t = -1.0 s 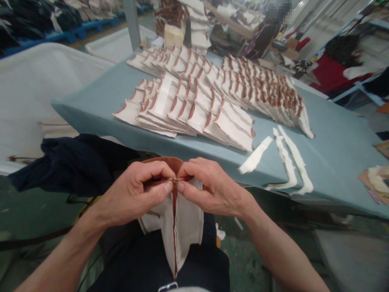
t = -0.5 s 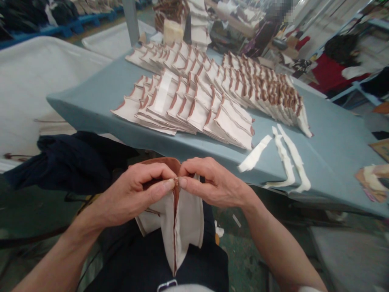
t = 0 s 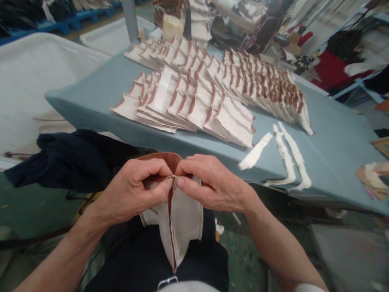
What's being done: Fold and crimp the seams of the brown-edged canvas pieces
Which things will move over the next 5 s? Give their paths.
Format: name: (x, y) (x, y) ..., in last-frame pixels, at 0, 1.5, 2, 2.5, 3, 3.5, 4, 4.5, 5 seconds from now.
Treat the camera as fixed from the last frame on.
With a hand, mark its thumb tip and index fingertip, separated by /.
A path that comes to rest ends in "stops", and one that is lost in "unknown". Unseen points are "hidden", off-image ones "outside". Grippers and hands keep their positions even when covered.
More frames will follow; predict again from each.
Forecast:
brown-edged canvas piece: (174, 211) (183, 215) (180, 214) (180, 211) (182, 202) (168, 221) (189, 212) (185, 212) (180, 209)
left hand: (168, 179)/(165, 193) (158, 187)/(170, 183) (170, 177)/(156, 191) (184, 195)/(169, 194) (168, 185)/(152, 205) (138, 162)/(124, 191) (180, 178)/(173, 179) (178, 185)/(176, 193) (178, 184)/(180, 194)
right hand: (177, 179)/(188, 189) (173, 190)/(179, 191) (178, 190)/(181, 190) (186, 187)/(185, 192) (195, 185)/(203, 180) (201, 189)/(201, 183) (169, 191)/(195, 179) (173, 202)/(196, 186) (182, 186)/(192, 188)

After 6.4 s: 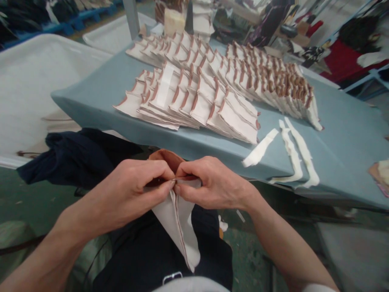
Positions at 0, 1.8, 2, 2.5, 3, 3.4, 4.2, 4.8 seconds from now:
brown-edged canvas piece: (176, 211) (206, 191) (218, 194) (216, 185) (219, 181) (232, 176) (221, 171) (222, 169)
white tape strip: (261, 148) (261, 148) (261, 148) (262, 145) (273, 146) (278, 146) (282, 127) (304, 90)
left hand: (171, 182)/(168, 191) (208, 167)/(204, 172) (215, 171)/(213, 178) (229, 168)/(223, 179) (243, 162)/(239, 161) (260, 156)/(251, 166) (253, 157)/(252, 153) (253, 158)/(253, 153)
right hand: (178, 186)/(186, 189) (214, 188)/(212, 183) (230, 182)/(228, 178) (244, 158)/(238, 161) (268, 163)/(258, 173) (271, 161)/(261, 173) (297, 120)/(296, 126) (311, 84)/(312, 90)

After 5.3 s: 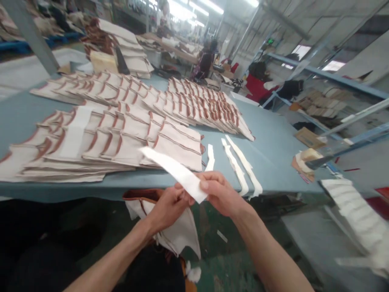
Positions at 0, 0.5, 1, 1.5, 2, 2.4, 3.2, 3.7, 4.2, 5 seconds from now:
brown-edged canvas piece: (167, 225) outside outside outside outside outside hidden hidden outside outside
white tape strip: (176, 171) (28, 274) outside outside outside outside hidden hidden outside outside
white tape backing paper: hidden hidden hidden hidden hidden hidden (125, 154) (142, 134) stops
left hand: (193, 192)/(194, 202) (101, 243)/(112, 250) (63, 262)/(75, 284) (66, 265)/(73, 284) (75, 265)/(77, 281) (81, 271)/(79, 288) unknown
right hand: (197, 182)/(199, 195) (81, 258)/(127, 254) (42, 274)/(85, 280) outside/(72, 290) (57, 256)/(91, 283) (67, 261)/(98, 283) (126, 111)/(118, 110) (132, 97)/(135, 102) (153, 111)/(156, 127) outside

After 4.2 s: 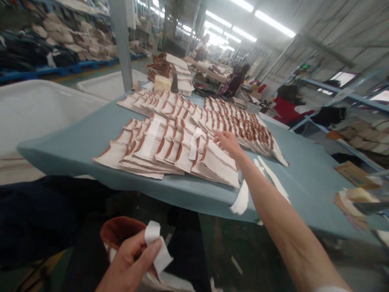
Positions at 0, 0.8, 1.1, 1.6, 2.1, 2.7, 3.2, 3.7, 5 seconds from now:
brown-edged canvas piece: (134, 255) (131, 282) (129, 287) (128, 288) (129, 291) outside outside outside (126, 288)
white tape strip: (157, 245) (164, 253) (162, 257) (154, 260) (152, 270) (150, 273) (160, 272) (153, 254) (153, 261)
left hand: (162, 238)/(162, 255) (174, 267)/outside (175, 281)/outside (179, 285)/outside (165, 288)/(162, 287) (157, 268)/(143, 287) (155, 274)/(147, 288) (158, 256)/(150, 259) outside
right hand: (214, 127)/(210, 140) (156, 242)/(155, 255) (152, 253)/(153, 262) (140, 264)/(141, 267) (147, 267)/(147, 270) (145, 268)/(144, 261) (158, 251)/(156, 248) (157, 257)/(153, 253) (151, 253)/(154, 259)

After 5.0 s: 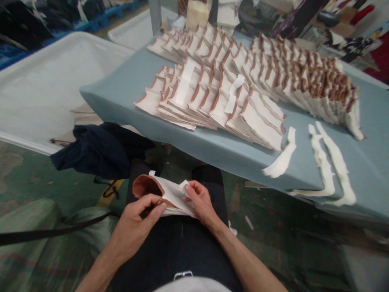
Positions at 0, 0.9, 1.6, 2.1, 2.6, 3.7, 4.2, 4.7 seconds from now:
brown-edged canvas piece: (167, 196) (179, 192) (176, 193) (175, 192) (178, 191) (181, 195) (179, 198) (180, 208)
white tape strip: (184, 189) (201, 193) (195, 187) (193, 184) (191, 181) (196, 212) (190, 225) (195, 210)
left hand: (168, 203)/(170, 210) (183, 173)/(190, 185) (179, 174)/(188, 180) (174, 173)/(182, 184) (174, 170)/(179, 188) (179, 189)/(185, 196) (181, 189)/(186, 204) (182, 188)/(191, 193)
right hand: (183, 182)/(185, 188) (192, 179)/(194, 186) (186, 177)/(189, 182) (183, 177)/(187, 178) (183, 176)/(187, 181) (176, 195)/(193, 191) (181, 186)/(195, 198) (203, 168)/(201, 178)

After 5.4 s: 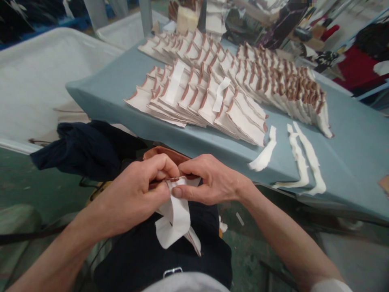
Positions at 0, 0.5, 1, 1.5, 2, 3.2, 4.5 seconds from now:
brown-edged canvas piece: (175, 203) (178, 198) (189, 208) (192, 205) (190, 206) (169, 194) hidden
white tape strip: (176, 217) (176, 214) (179, 218) (193, 224) (190, 229) hidden hidden
left hand: (170, 186)/(173, 187) (164, 183)/(175, 187) (172, 189)/(180, 194) (175, 194)/(190, 189) (189, 194)/(178, 206) (206, 250)/(169, 256) unknown
right hand: (170, 191)/(192, 190) (174, 190)/(191, 191) (183, 173)/(183, 192) (187, 191)/(199, 200) (194, 195)/(197, 203) (186, 228)/(208, 220) (193, 152)/(192, 166)

